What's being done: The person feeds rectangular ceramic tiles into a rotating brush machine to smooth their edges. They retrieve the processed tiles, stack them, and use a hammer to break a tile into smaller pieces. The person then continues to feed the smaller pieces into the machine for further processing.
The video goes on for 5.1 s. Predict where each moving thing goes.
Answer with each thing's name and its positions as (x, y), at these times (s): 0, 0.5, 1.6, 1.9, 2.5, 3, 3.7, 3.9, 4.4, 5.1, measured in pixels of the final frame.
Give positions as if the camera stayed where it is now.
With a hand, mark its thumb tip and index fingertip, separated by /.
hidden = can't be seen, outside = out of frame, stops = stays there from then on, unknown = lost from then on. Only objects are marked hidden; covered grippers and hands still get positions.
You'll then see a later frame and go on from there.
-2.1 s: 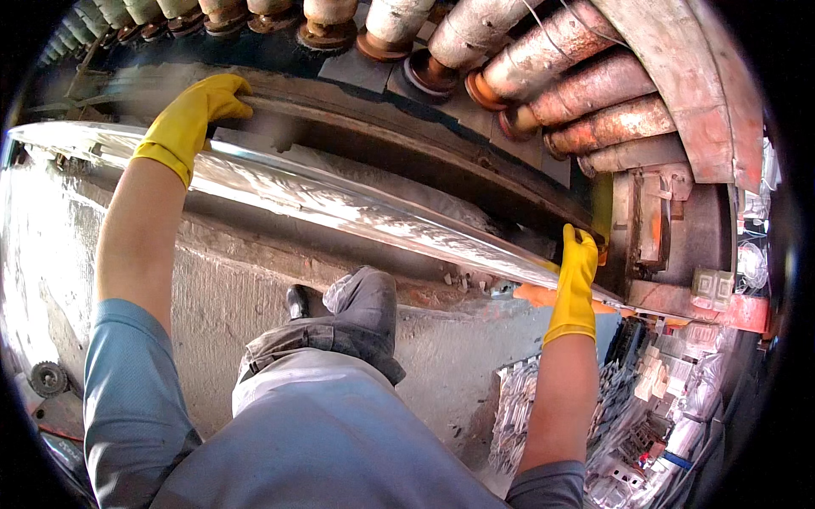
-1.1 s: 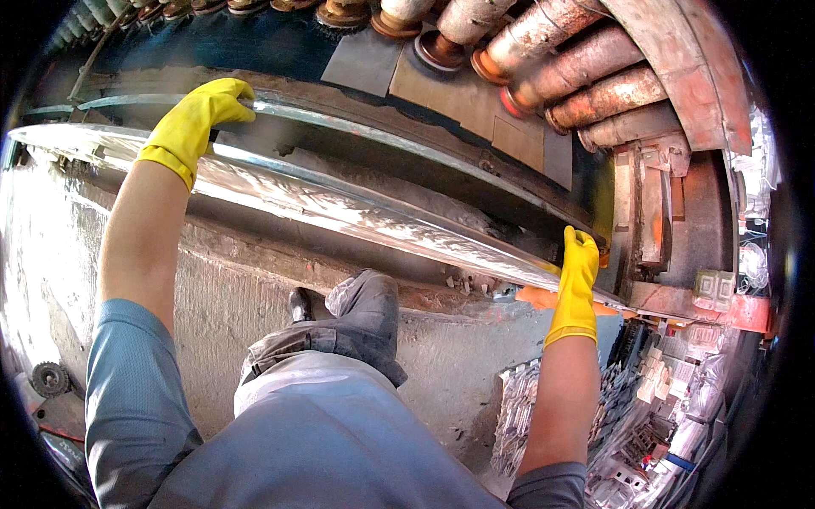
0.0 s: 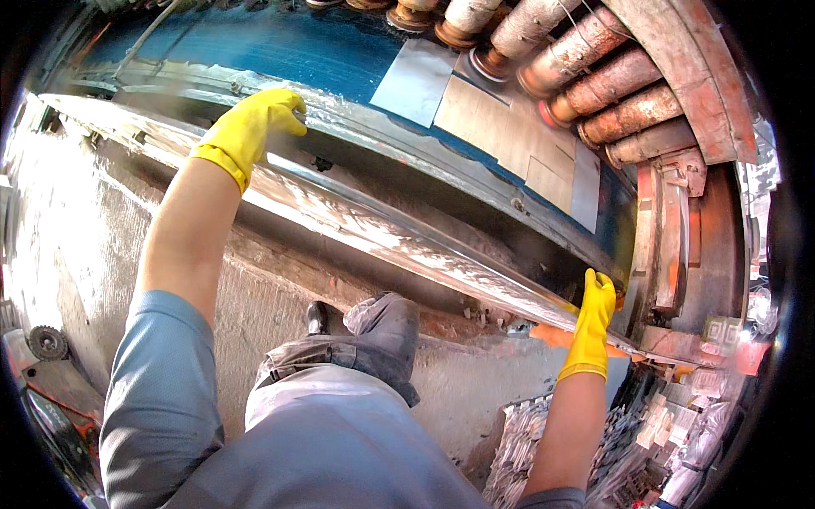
right hand: (591, 268)/(598, 272) (590, 264)/(594, 269) (598, 233)/(600, 240) (600, 221)/(602, 230) (602, 204)/(605, 215) (602, 194)/(606, 206) (602, 206)/(604, 217) (601, 217)/(604, 226) (598, 228)/(602, 236) (592, 248)/(595, 256)

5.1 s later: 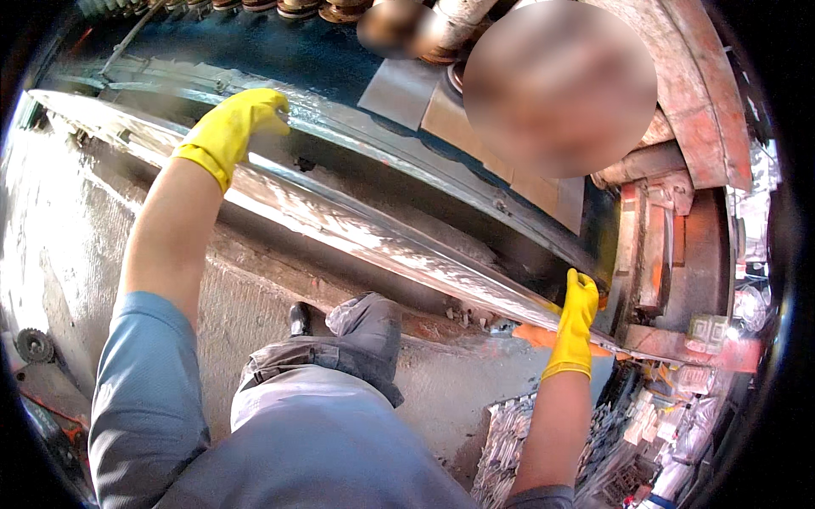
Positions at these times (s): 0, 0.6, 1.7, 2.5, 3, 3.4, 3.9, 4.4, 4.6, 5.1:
left hand: (284, 134)/(283, 112) (281, 146)/(281, 124) (292, 126)/(292, 106) (300, 106)/(301, 87) (310, 88)/(312, 71) (320, 77)/(322, 63) (317, 80)/(320, 66) (308, 95)/(309, 79) (303, 98)/(304, 81) (296, 113)/(299, 93)
right hand: (572, 270)/(575, 276) (570, 281)/(573, 285) (575, 264)/(579, 270) (580, 246)/(583, 253) (584, 230)/(586, 238) (585, 218)/(589, 228) (585, 219)/(589, 229) (583, 235)/(584, 243) (582, 238)/(583, 246) (579, 252)/(581, 258)

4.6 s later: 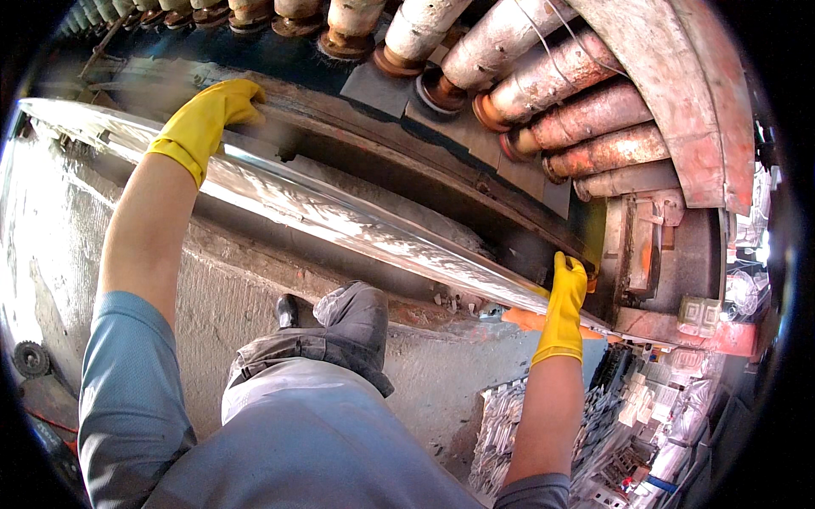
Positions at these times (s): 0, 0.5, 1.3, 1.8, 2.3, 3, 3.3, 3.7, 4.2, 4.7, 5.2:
left hand: (257, 122)/(258, 100) (250, 141)/(253, 115) (240, 168)/(244, 140) (238, 182)/(240, 151) unknown
right hand: (560, 252)/(561, 258) (556, 266)/(559, 270) (550, 285)/(554, 286) (547, 294)/(551, 295) (548, 292)/(552, 293) (555, 272)/(557, 276) (555, 267)/(559, 271) (559, 256)/(563, 260) (563, 236)/(567, 243) (565, 228)/(568, 235) (563, 242)/(566, 248)

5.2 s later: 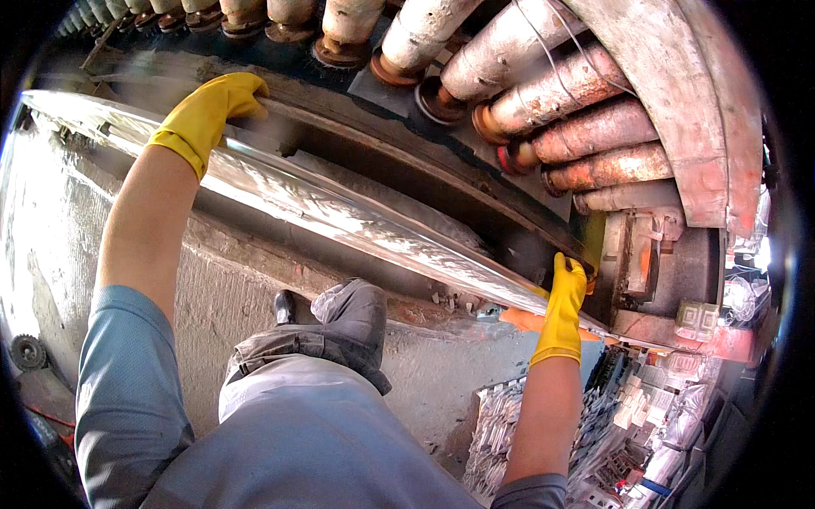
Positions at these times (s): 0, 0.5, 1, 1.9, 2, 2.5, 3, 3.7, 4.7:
left hand: (258, 116)/(263, 94) (249, 135)/(253, 111) (244, 211)/(233, 173) (245, 260)/(224, 241) (251, 255)/(230, 237) (245, 256)/(224, 236) (231, 260)/(217, 231) (234, 271)/(223, 235) (229, 265)/(217, 226)
right hand: (560, 253)/(563, 259) (556, 269)/(559, 273) (557, 276)/(558, 280) outside unknown

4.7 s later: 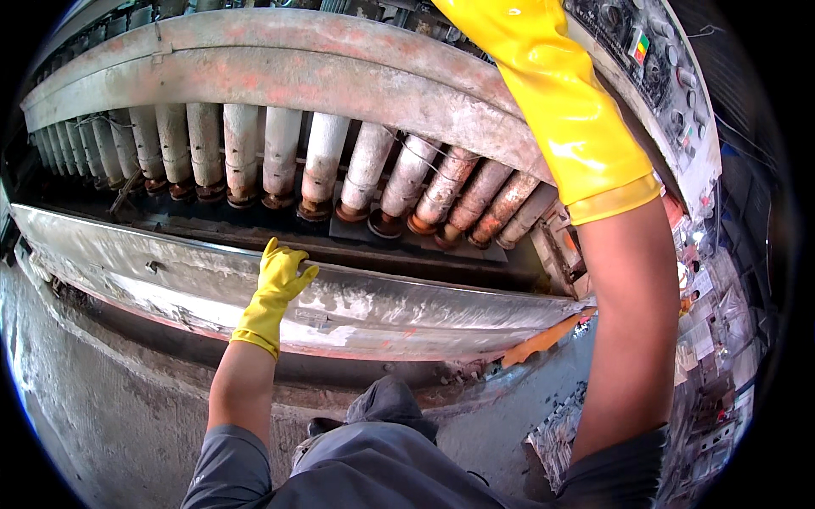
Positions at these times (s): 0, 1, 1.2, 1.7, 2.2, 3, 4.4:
right hand: outside outside outside outside outside outside (523, 16)/outside

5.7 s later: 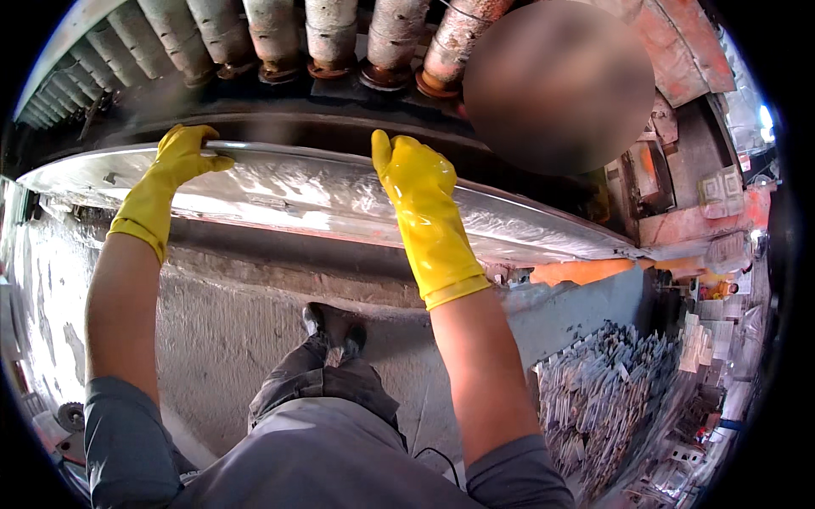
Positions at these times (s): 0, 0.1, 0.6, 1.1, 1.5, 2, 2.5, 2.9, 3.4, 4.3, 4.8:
gray rectangular ceramic tile: (545, 133) (545, 133) (545, 133) (545, 133) (545, 133) (545, 133) (545, 133) (544, 127) (546, 136) (570, 150) (620, 224)
left hand: (227, 166)/(213, 137) (222, 167)/(211, 138) (210, 173)/(210, 137) (198, 177)/(202, 137) (175, 202)/(197, 159) (321, 206)/(313, 163) (323, 160)/(314, 138) (320, 161)/(313, 132) (317, 147)/(312, 120) (342, 142)/(328, 118) (335, 127)/(318, 111)
right hand: (380, 139)/(398, 159) (378, 137)/(395, 158) (575, 192)/(580, 186) (569, 190)/(579, 185) (570, 203)/(573, 196) (567, 205)/(566, 197) (542, 144)/(558, 149) (543, 146)/(562, 148) (549, 153)/(561, 158) (592, 174)/(589, 186) (636, 264)/(631, 258)

